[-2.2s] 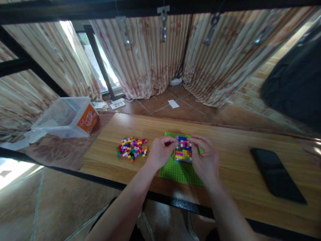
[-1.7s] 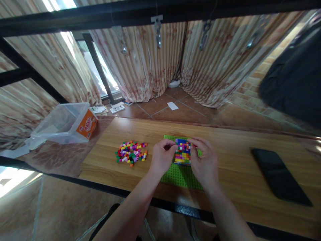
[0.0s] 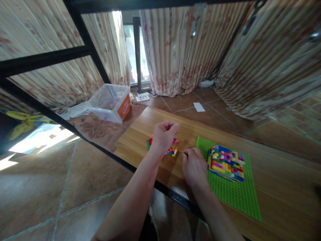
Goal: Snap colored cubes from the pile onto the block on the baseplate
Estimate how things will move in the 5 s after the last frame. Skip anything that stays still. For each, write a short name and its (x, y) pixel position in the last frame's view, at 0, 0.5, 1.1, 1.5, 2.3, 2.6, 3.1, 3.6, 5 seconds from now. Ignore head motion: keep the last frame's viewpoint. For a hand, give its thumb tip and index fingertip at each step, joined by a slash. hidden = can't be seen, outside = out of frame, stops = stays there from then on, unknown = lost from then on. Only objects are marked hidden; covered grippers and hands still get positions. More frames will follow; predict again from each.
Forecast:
green cube: (184, 153) (242, 150) (227, 157) (225, 158) hidden hidden hidden hidden hidden
orange cube: hidden hidden hidden hidden hidden hidden (207, 150) (219, 152) hidden
left hand: (178, 125)/(179, 129) (178, 148)/(178, 150) (187, 145)/(190, 146) (193, 148)/(197, 151) (195, 148)/(202, 151) (195, 149)/(203, 150) (205, 151)/(212, 150) (216, 155)/(223, 147) (214, 150)/(211, 145)
right hand: (185, 153)/(181, 155) (241, 154)/(241, 149) (231, 160)/(226, 156) (229, 159)/(225, 155) (231, 152)/(230, 149) (229, 152)/(229, 147) (227, 152)/(227, 146) (228, 157)/(221, 151) (231, 157)/(231, 154)

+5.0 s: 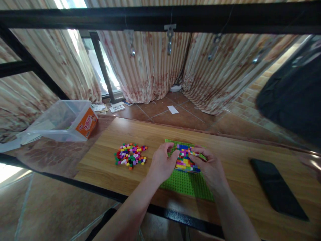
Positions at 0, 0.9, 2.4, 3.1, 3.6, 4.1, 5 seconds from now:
yellow cube: hidden hidden hidden (156, 152) (162, 148) (206, 145) (194, 156)
left hand: (176, 151)/(175, 147) (170, 149)/(175, 150) (138, 139)/(141, 146) (152, 139)/(161, 141) (155, 137)/(168, 141) (163, 146)/(165, 149) (173, 152)/(173, 156)
right hand: (190, 154)/(191, 152) (192, 155)/(194, 149) (148, 161)/(145, 162) (160, 153)/(156, 148) (165, 151)/(160, 149) (205, 146)/(204, 141) (195, 156)/(192, 158)

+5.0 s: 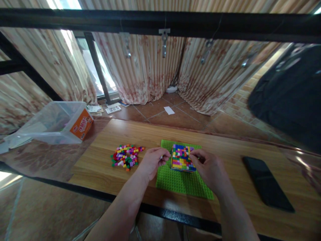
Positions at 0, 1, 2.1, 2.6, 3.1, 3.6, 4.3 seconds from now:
white cube: hidden hidden hidden (170, 152) (170, 155) (174, 157) (192, 156)
left hand: (169, 152)/(170, 156) (169, 153)/(171, 156) (172, 153)/(173, 155) (160, 136)/(176, 142) (162, 138)/(176, 143) (165, 140)/(180, 146) (160, 151)/(162, 144)
right hand: (191, 156)/(188, 157) (190, 154)/(193, 152) (187, 152)/(190, 149) (193, 149)/(190, 146) (174, 154)/(171, 153) (180, 159)/(178, 159) (193, 157)/(192, 157)

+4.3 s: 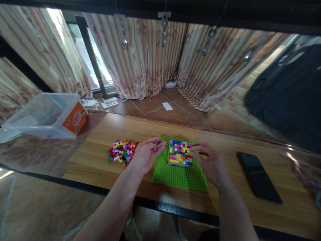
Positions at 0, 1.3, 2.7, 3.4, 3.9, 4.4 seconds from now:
yellow cube: hidden hidden hidden (198, 147) (190, 151) (187, 151)
left hand: (158, 146)/(160, 139) (165, 146)/(168, 144) (179, 145)/(173, 155) (170, 146)/(169, 150) stops
right hand: (190, 152)/(189, 152) (185, 146)/(186, 143) (175, 152)/(171, 149) (196, 147)/(198, 146) (191, 152)/(188, 151) (188, 150)/(188, 152)

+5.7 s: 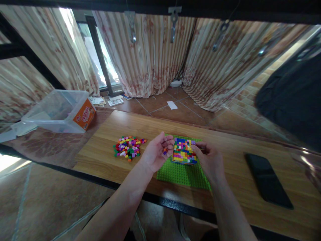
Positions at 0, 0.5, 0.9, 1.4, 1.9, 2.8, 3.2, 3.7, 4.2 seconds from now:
purple cube: (165, 153) (165, 151) (169, 151) (199, 147) (195, 150) hidden hidden hidden hidden
orange cube: (166, 150) (167, 148) (168, 148) (161, 148) hidden hidden hidden (168, 148) (172, 151)
left hand: (164, 133)/(172, 138) (163, 131)/(173, 136) (164, 129)/(175, 135) (164, 137)/(169, 138) (172, 141)/(173, 142) (171, 142)/(174, 143) (173, 143)/(174, 143) (164, 129)/(176, 135) (173, 131)/(185, 138)
right hand: (191, 145)/(193, 145) (186, 150)/(183, 149) (171, 153)/(169, 150) (200, 148)/(198, 147) (197, 150)/(194, 149) (195, 144)/(192, 145) (195, 145)/(192, 145) (192, 149)/(187, 146) (174, 153)/(172, 151)

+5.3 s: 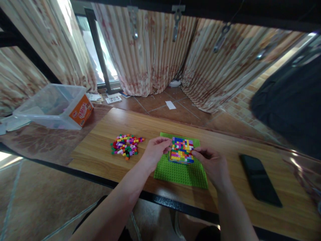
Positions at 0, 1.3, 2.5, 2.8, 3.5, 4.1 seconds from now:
pile of colored cubes: (126, 145) (126, 145) (131, 147) (137, 147) (142, 148) (142, 149)
left hand: (173, 142)/(173, 143) (169, 140)/(169, 141) (120, 146)/(126, 145) (131, 150)/(139, 151) (132, 143)/(138, 134) (120, 143)/(127, 145)
right hand: (191, 151)/(193, 151) (201, 144)/(198, 147) (133, 162)/(134, 151) (136, 162)/(136, 153) (153, 153)/(149, 148) (153, 153)/(149, 151)

